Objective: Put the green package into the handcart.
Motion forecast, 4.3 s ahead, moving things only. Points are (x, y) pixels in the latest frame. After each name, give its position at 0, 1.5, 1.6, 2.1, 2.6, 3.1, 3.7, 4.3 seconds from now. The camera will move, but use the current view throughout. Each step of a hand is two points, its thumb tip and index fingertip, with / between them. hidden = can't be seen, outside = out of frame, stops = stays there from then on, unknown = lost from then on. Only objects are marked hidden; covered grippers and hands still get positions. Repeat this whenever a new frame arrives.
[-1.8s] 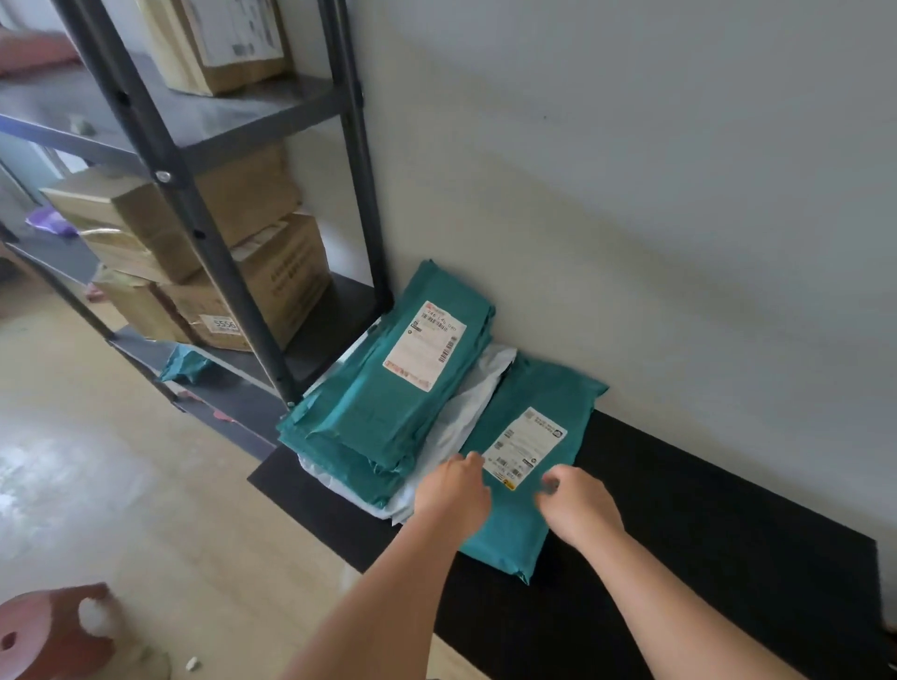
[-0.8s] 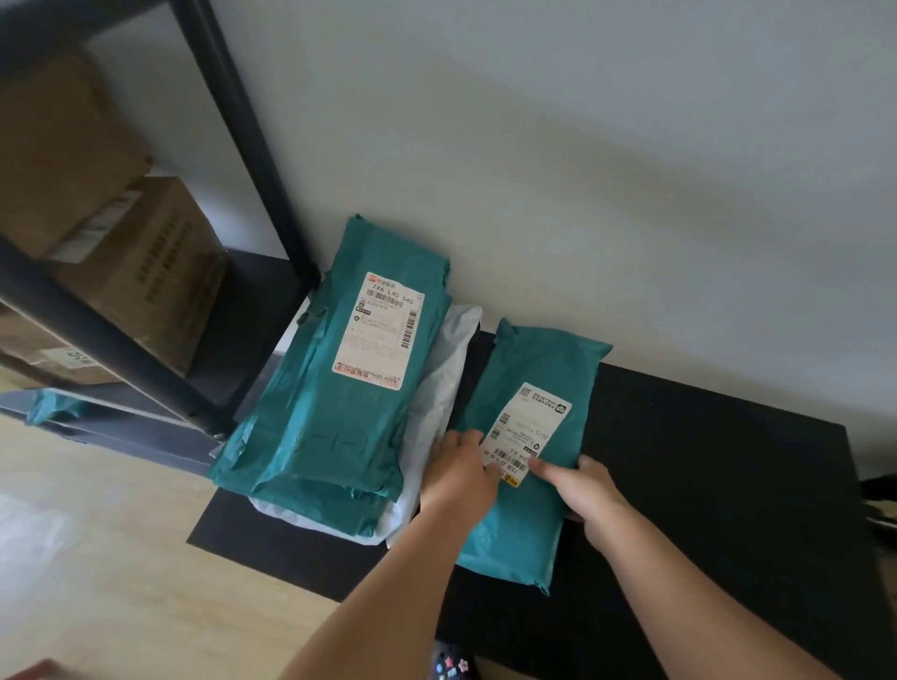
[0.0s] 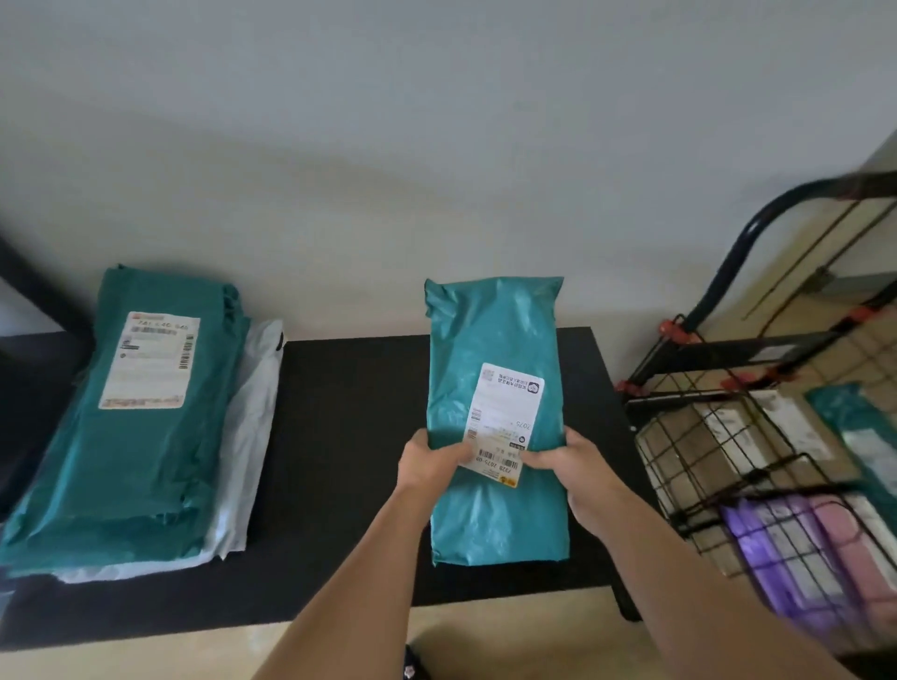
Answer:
padded green mailer with white and yellow label: (498, 421) outside outside outside outside outside outside (891, 457)
left hand: (469, 456)/(452, 443) outside outside outside outside outside/(874, 460) outside/(875, 430) (890, 496)/(856, 427)
right hand: (515, 464)/(522, 434) outside outside outside outside outside outside/(886, 437) outside/(872, 434)

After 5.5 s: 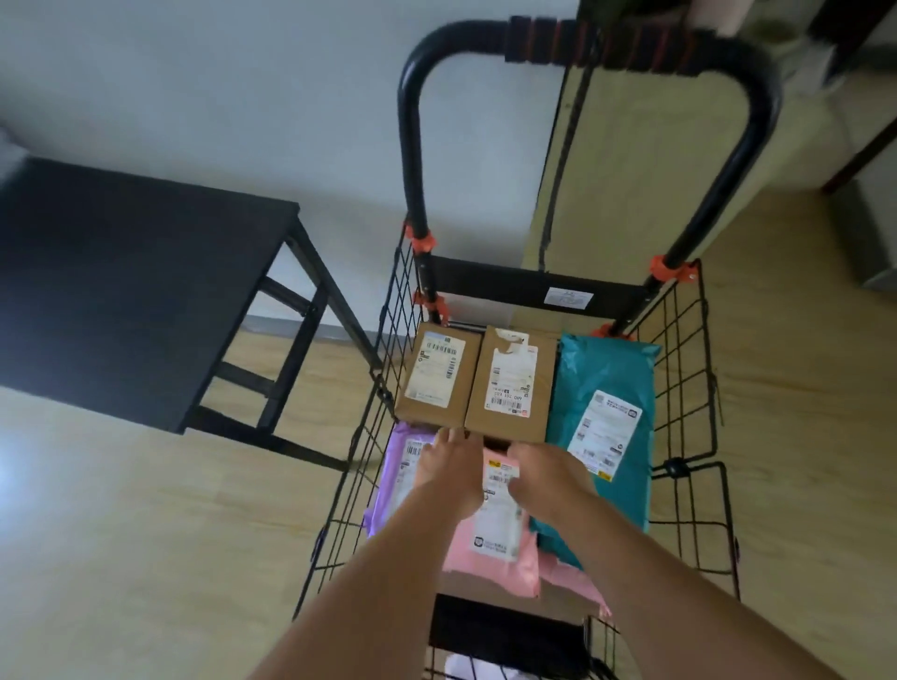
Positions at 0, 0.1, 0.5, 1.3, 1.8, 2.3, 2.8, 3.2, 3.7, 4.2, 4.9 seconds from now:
left hand: (463, 480)/(475, 430) (445, 474)/(455, 427) (288, 479)/(303, 421) outside outside outside outside outside outside outside outside
right hand: (517, 474)/(509, 465) (493, 469)/(490, 460) (361, 463)/(362, 461) outside outside outside outside outside outside outside outside

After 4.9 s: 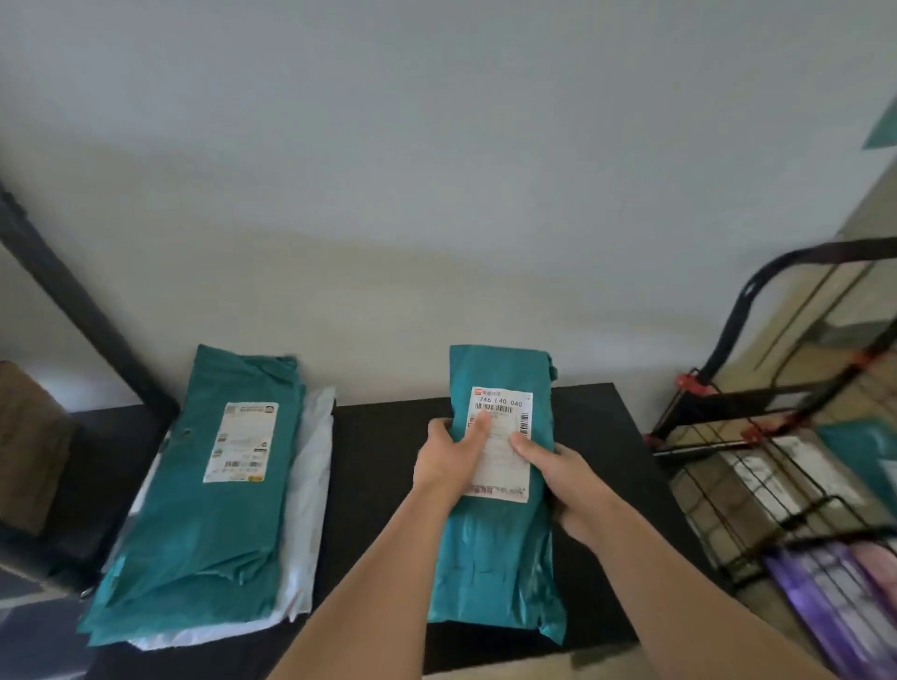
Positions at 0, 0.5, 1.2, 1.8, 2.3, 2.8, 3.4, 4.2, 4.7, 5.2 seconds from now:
narrow green mailer with red-edged label: (498, 484) (827, 639) outside outside outside outside outside outside outside outside
left hand: (483, 410)/(450, 420) (831, 559)/(772, 563) outside outside outside outside outside outside outside outside
right hand: (507, 439)/(504, 441) (866, 593)/(843, 587) outside outside outside outside outside outside outside outside

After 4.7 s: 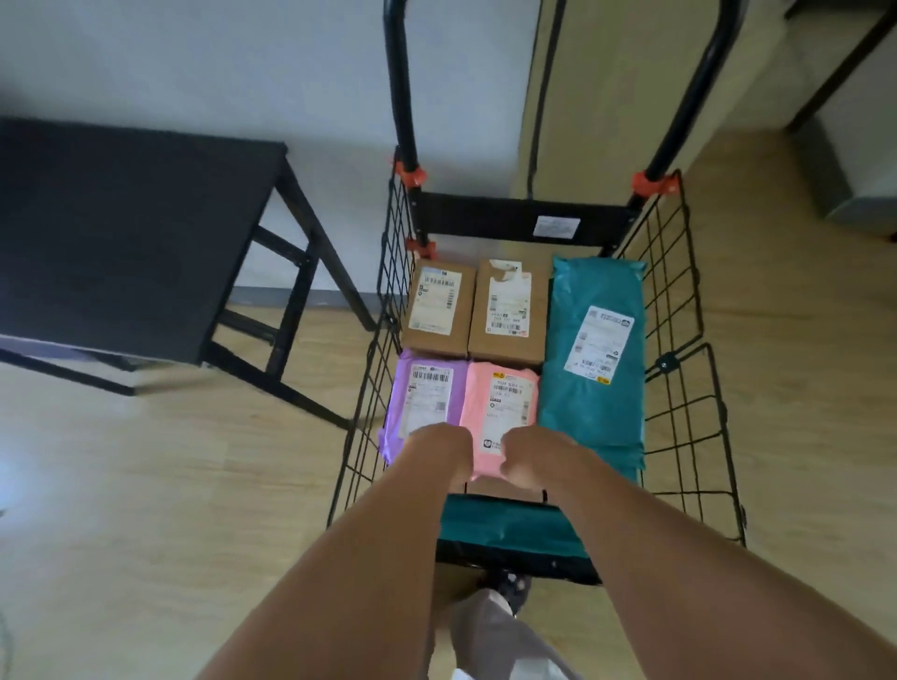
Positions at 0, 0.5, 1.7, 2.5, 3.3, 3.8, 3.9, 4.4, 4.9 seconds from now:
left hand: (456, 470)/(457, 453) (370, 396)/(374, 395) outside outside outside outside outside outside outside
right hand: (510, 468)/(513, 460) (431, 384)/(430, 390) outside outside outside outside outside outside outside/(5, 213)

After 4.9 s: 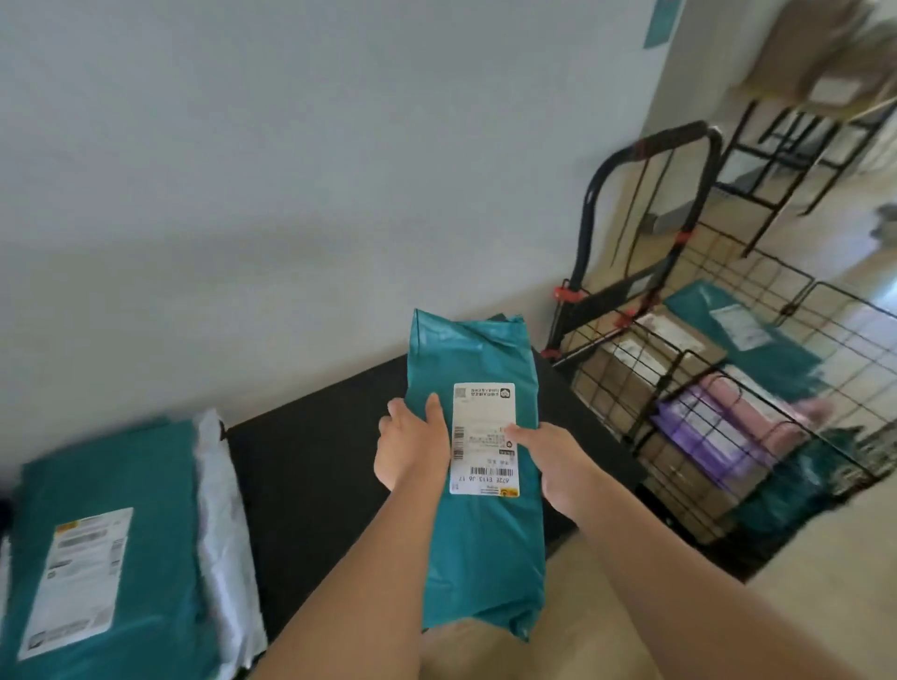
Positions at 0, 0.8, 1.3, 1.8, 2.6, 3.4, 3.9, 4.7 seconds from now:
creased green mailer with yellow-marked label: (476, 470) (790, 419) (823, 354) (787, 397) (779, 489) (764, 500) (761, 499) (727, 494)
left hand: (429, 392)/(402, 406) (867, 378)/(761, 346) (885, 289)/(807, 270) (837, 335)/(794, 321) (795, 426)/(798, 406) (800, 458)/(794, 442) (794, 467)/(788, 448) (795, 399)/(781, 394)
right hand: (502, 435)/(503, 437) (893, 410)/(883, 396) outside (862, 335)/(839, 294) (815, 410)/(802, 414) (802, 413)/(784, 409) (807, 411)/(788, 398) (811, 373)/(795, 377)

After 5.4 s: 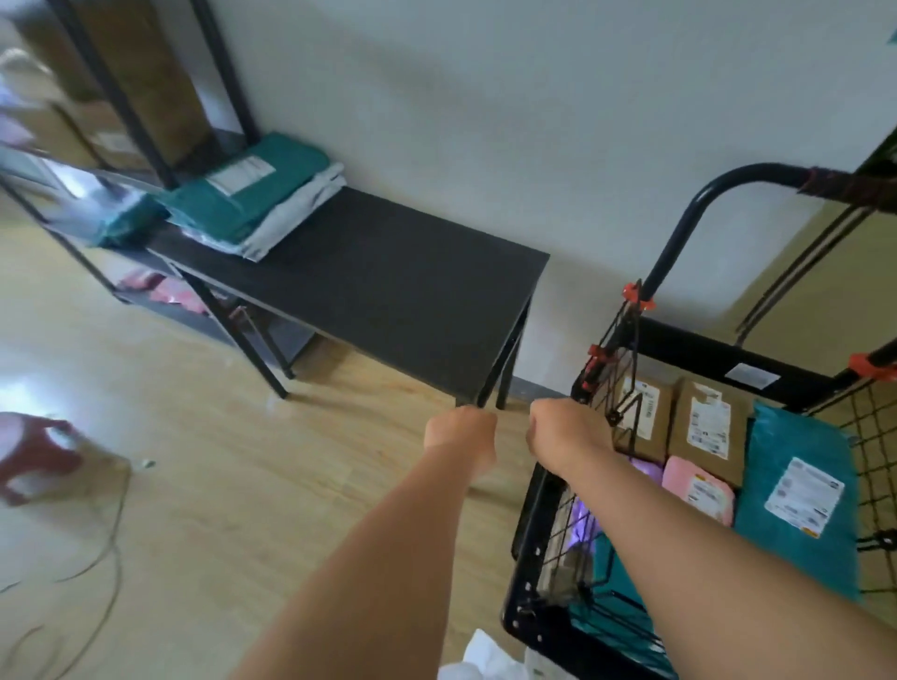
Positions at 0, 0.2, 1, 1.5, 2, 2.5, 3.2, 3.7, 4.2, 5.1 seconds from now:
flat green mailer with yellow-marked label: (245, 185) (245, 185) (245, 185) (245, 185) (245, 185) (245, 185) (245, 185) (267, 209) (262, 200) (305, 223)
left hand: (476, 436)/(485, 429) (399, 442)/(410, 432) (205, 389)/(217, 377) (198, 297)/(211, 297) (184, 259)/(200, 261) (177, 193)/(191, 199) (228, 181)/(225, 165) (241, 165)/(227, 157) (220, 149)/(222, 148) (281, 166)/(288, 169)
right hand: (552, 429)/(539, 428) (470, 425)/(463, 429) (245, 361)/(252, 359) (240, 268)/(244, 270) (231, 234)/(235, 238) (236, 195)/(235, 197) (260, 193)/(270, 192) (271, 191)/(285, 199) (266, 176)/(292, 187) (301, 192)/(307, 192)

